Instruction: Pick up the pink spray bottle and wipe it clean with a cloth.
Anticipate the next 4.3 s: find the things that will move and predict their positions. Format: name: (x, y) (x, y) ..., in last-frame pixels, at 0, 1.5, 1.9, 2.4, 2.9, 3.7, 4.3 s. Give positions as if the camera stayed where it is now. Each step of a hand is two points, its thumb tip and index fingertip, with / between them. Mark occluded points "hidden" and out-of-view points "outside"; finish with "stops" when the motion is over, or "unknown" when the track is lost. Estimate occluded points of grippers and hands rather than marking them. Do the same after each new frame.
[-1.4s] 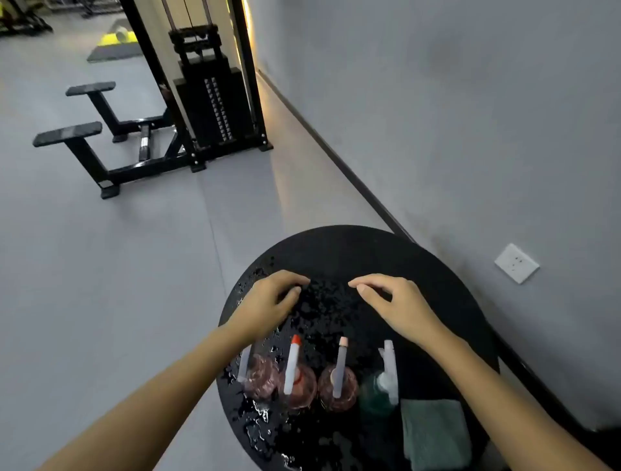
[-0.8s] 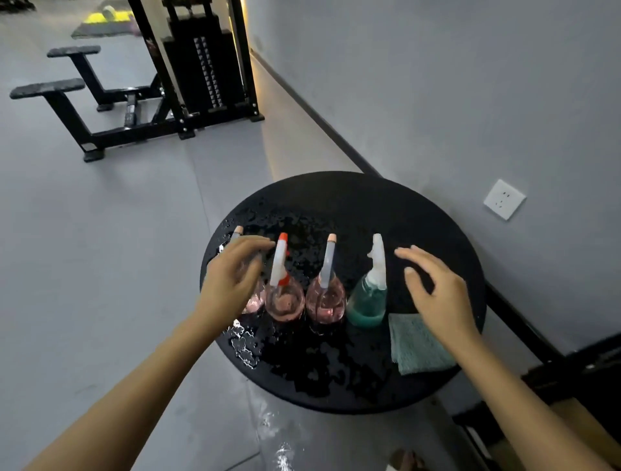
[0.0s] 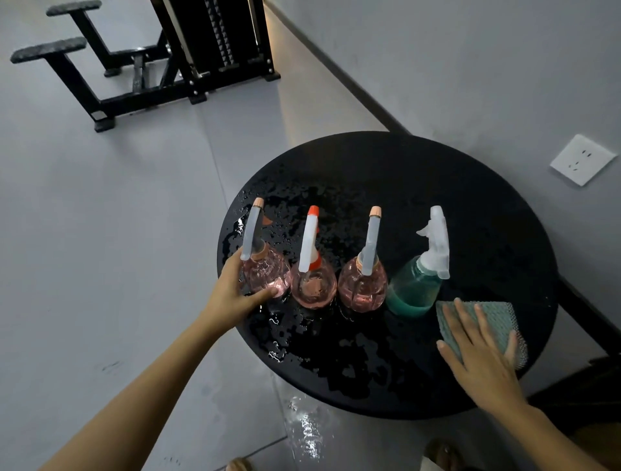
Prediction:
pink spray bottle with grey and peach trigger: (264, 267) (334, 392) (360, 388) (372, 352) (368, 358) (375, 390) (373, 444)

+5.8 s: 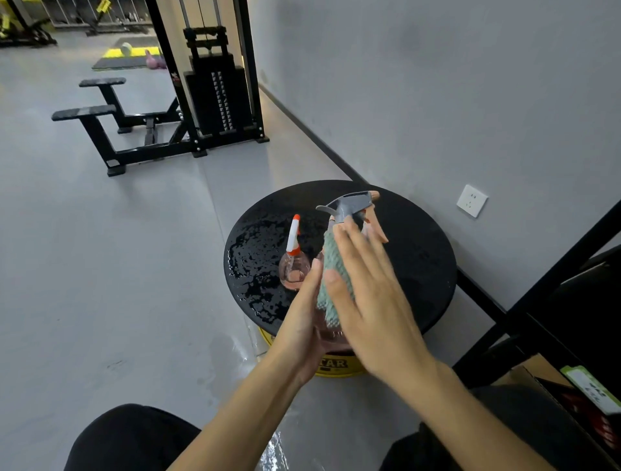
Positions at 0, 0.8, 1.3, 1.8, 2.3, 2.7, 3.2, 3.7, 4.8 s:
pink spray bottle with grey and peach trigger: (328, 291) (328, 256) (326, 249) (336, 250) (346, 306) (339, 310) stops
green cleaning cloth: (332, 272) (320, 308) (320, 298) (331, 297) (344, 194) (355, 207) (348, 220) (349, 213) (353, 214)
left hand: (318, 260)/(357, 261) (310, 252)/(347, 259) (308, 264)/(345, 265) (317, 265)/(355, 271) (318, 278)/(364, 289) (315, 276)/(358, 280) (316, 273)/(357, 280) (318, 273)/(359, 276) (310, 274)/(359, 283)
right hand: (330, 267)/(338, 217) (322, 321)/(323, 262) (322, 300)/(330, 244) (324, 311)/(329, 250) (339, 215)/(333, 175) (327, 251)/(328, 203) (326, 264)/(316, 218) (332, 257)/(327, 205) (324, 260)/(331, 201)

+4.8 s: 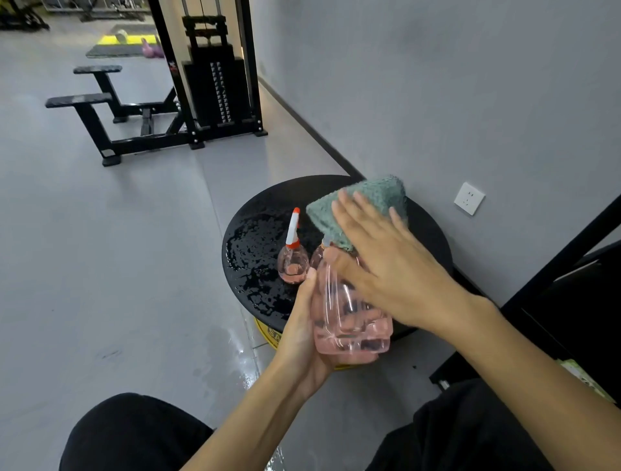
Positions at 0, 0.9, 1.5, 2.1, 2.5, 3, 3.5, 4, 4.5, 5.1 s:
pink spray bottle with grey and peach trigger: (344, 301) (348, 302) (349, 314) (356, 311) (356, 310) (351, 307) (345, 312) (344, 320) (343, 322) (345, 312)
green cleaning cloth: (357, 206) (364, 206) (364, 211) (366, 220) (364, 217) (362, 218) (355, 223) (348, 219) stops
left hand: (312, 265)/(361, 274) (317, 267)/(364, 270) (320, 271)/(368, 277) (329, 273)/(373, 273) (327, 277)/(370, 278) (323, 281)/(363, 279) (319, 281)/(360, 283) (317, 280)/(356, 278) (313, 283)/(359, 286) (314, 284)/(365, 291)
right hand: (328, 250)/(335, 193) (341, 264)/(356, 189) (336, 274)/(344, 200) (324, 248)/(330, 188) (334, 246)/(332, 187) (326, 245)/(331, 190) (324, 263)/(322, 204) (317, 274)/(302, 218) (321, 281)/(305, 223) (327, 257)/(310, 207)

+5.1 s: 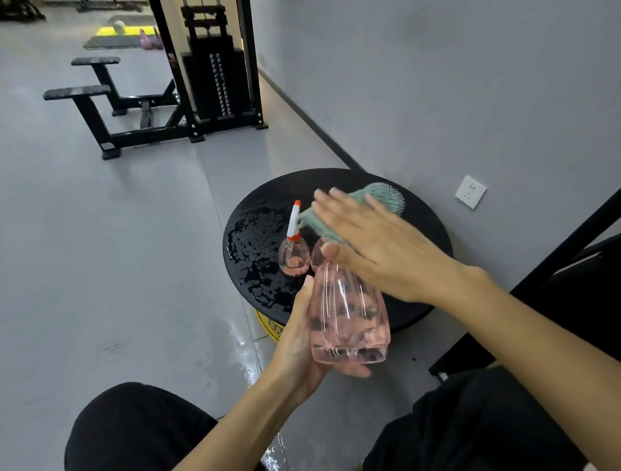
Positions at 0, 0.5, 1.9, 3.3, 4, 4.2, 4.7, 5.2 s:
pink spray bottle with grey and peach trigger: (346, 301) (342, 292) (342, 291) (341, 287) (322, 298) (334, 309) (318, 309) (314, 298)
green cleaning cloth: (353, 206) (349, 200) (346, 202) (341, 200) (327, 236) (329, 261) (321, 273) (325, 273)
left hand: (315, 274)/(366, 280) (312, 273)/(366, 287) (313, 271)/(364, 286) (314, 270)/(366, 282) (299, 260)/(340, 270) (314, 267)/(357, 278) (301, 265)/(344, 273) (300, 262)/(342, 268)
right hand: (328, 245)/(312, 197) (340, 238)/(328, 185) (337, 234)/(322, 185) (336, 229)/(318, 210) (330, 277)/(308, 252) (326, 264)/(309, 219) (320, 285)/(320, 226) (324, 288)/(334, 226)

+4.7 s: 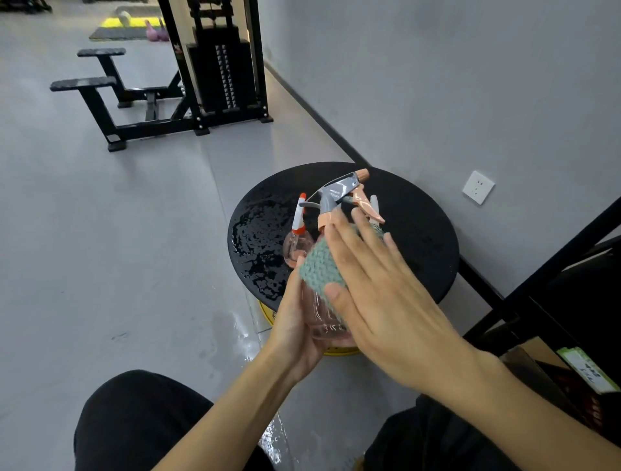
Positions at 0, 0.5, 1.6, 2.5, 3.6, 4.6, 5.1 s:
pink spray bottle with grey and peach trigger: (324, 301) (320, 290) (322, 295) (334, 234) (327, 242) (326, 243) (322, 244)
green cleaning cloth: (328, 264) (332, 264) (324, 259) (326, 274) (325, 281) stops
right hand: (327, 276)/(328, 217) (331, 279)/(342, 217) (330, 260)/(329, 207) (326, 294)/(325, 236) (328, 301)/(333, 240) stops

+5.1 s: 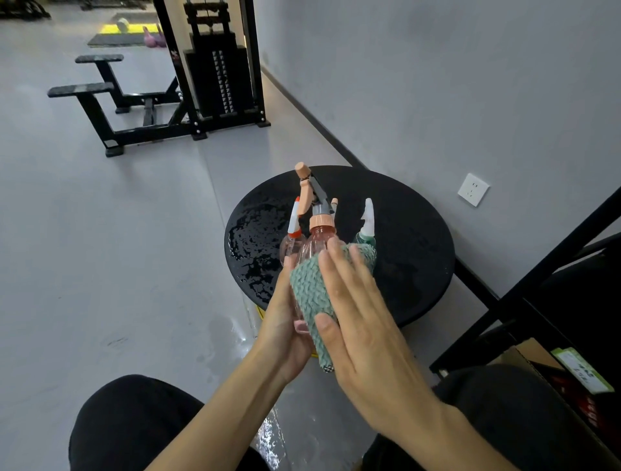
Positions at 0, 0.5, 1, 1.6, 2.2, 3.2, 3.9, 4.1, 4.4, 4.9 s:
pink spray bottle with grey and peach trigger: (315, 248) (322, 248) (325, 245) (330, 244) (330, 250) (340, 311) (348, 310) (353, 311) (342, 311) (353, 314)
green cleaning cloth: (316, 288) (321, 291) (322, 290) (322, 291) (324, 293) (335, 204) (330, 211) (331, 213) (330, 211) (333, 221)
left hand: (296, 255)/(337, 265) (306, 261)/(342, 270) (305, 266)/(344, 274) (313, 274)/(346, 271) (312, 271)/(346, 272) (315, 271)/(357, 279) (321, 274)/(363, 279) (331, 280)/(368, 288) (321, 270)/(364, 277) (367, 326)/(370, 284)
right hand: (320, 305)/(323, 245) (325, 306)/(328, 245) (318, 307)/(327, 244) (322, 313)/(321, 251) (316, 321)/(322, 257) (311, 243)/(311, 195) (313, 254)/(309, 199) (318, 249)/(313, 196) (318, 255)/(308, 205) (320, 255)/(308, 213)

